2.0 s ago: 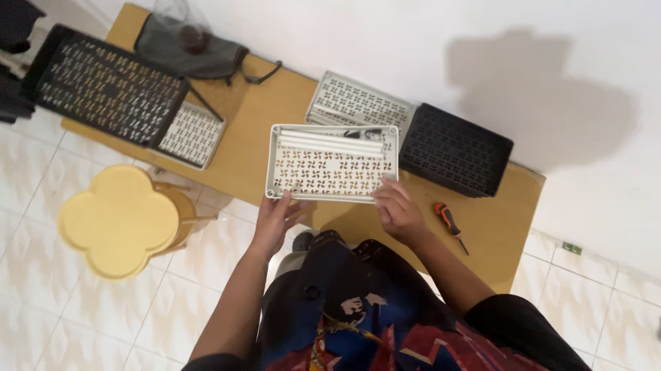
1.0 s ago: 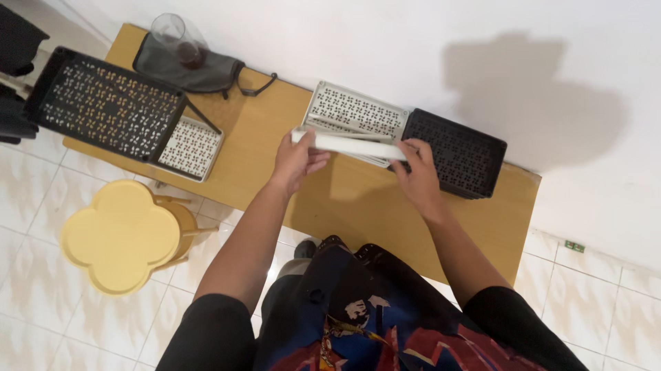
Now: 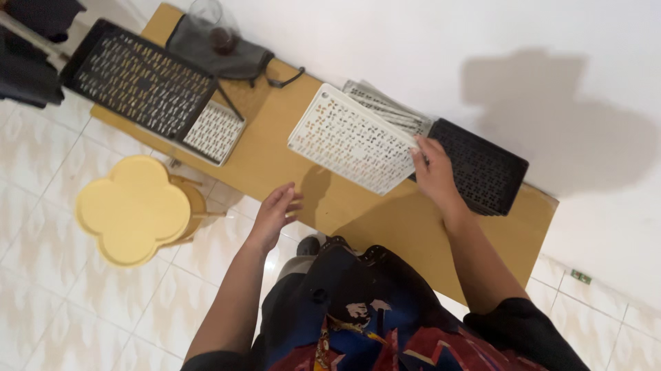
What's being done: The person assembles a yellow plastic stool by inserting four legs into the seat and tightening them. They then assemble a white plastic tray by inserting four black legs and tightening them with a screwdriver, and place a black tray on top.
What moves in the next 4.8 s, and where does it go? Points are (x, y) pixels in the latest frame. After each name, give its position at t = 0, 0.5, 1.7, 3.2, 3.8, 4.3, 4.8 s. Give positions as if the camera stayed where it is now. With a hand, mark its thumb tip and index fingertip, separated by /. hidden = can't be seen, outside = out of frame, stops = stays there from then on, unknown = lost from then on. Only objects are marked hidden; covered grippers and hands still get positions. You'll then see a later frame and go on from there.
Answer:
white perforated tray: (354, 140) (322, 194) (301, 212) (261, 212) (260, 213) (260, 212) (258, 204)
white plastic rod: hidden (346, 138) (364, 139) (312, 200) (299, 216) (296, 224) (305, 222)
left hand: (289, 191)/(293, 184) (276, 205)/(274, 193) (280, 246)/(280, 238) (245, 220)/(242, 219) (226, 214)/(236, 200) (229, 213)/(243, 210) (252, 212)/(250, 208)
right hand: (414, 150)/(415, 138) (374, 178)/(377, 171) (396, 151)/(391, 147) (345, 216)/(340, 216) (329, 229)/(316, 214) (325, 235)/(313, 218) (329, 232)/(321, 218)

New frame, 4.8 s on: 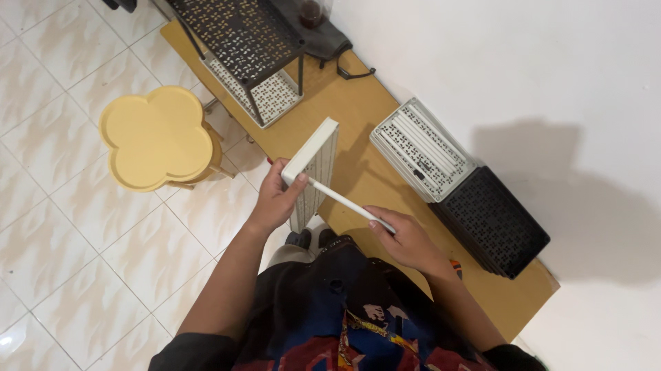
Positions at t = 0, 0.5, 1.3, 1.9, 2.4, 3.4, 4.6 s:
white perforated tray: (312, 171) (312, 165) (319, 185) (326, 181) (338, 177) (329, 175) (327, 156)
white plastic rod: (350, 205) (411, 168) (405, 155) (405, 155) (405, 155) hidden hidden
white plastic rod: hidden hidden hidden (423, 153) (423, 155) (345, 198) (357, 202)
left hand: (305, 176)/(302, 172) (299, 179)/(294, 173) (282, 197)/(279, 183) (288, 192)/(286, 177) (302, 182)/(298, 171) (286, 162)/(301, 164) (323, 183)/(316, 172)
right hand: (371, 224)/(365, 208) (428, 195)/(428, 183) (428, 185)/(425, 175) (411, 207)/(413, 200) (441, 184)/(439, 175) (373, 223)/(367, 201) (389, 222)/(375, 219)

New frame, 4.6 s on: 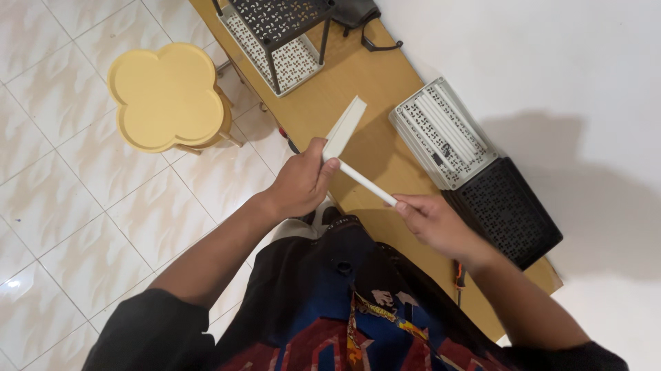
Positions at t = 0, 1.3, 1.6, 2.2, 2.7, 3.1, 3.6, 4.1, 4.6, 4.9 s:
white perforated tray: (342, 134) (348, 147) (345, 141) (332, 147) (341, 138) (339, 135) (347, 131) (338, 148) (365, 105) (371, 117)
white plastic rod: (369, 184) (373, 205) (366, 201) (369, 208) (377, 207) (363, 208) (361, 202) (356, 220) (365, 191) (353, 190)
left hand: (335, 161)/(328, 149) (362, 172)/(361, 155) (339, 170)/(340, 160) (317, 175)/(305, 172) (326, 177)/(325, 165) (318, 154)/(322, 161) (322, 173)/(321, 175) (324, 188)/(322, 188) (331, 195)/(335, 193) (332, 193)/(344, 185)
right hand: (399, 207)/(383, 204) (362, 211)/(366, 214) (376, 215)/(383, 220) (390, 227)/(384, 224) (396, 224)/(392, 218) (383, 220)/(383, 217) (383, 219)/(383, 213) (374, 232)/(375, 228) (374, 200)/(381, 211) (359, 199)/(362, 205)

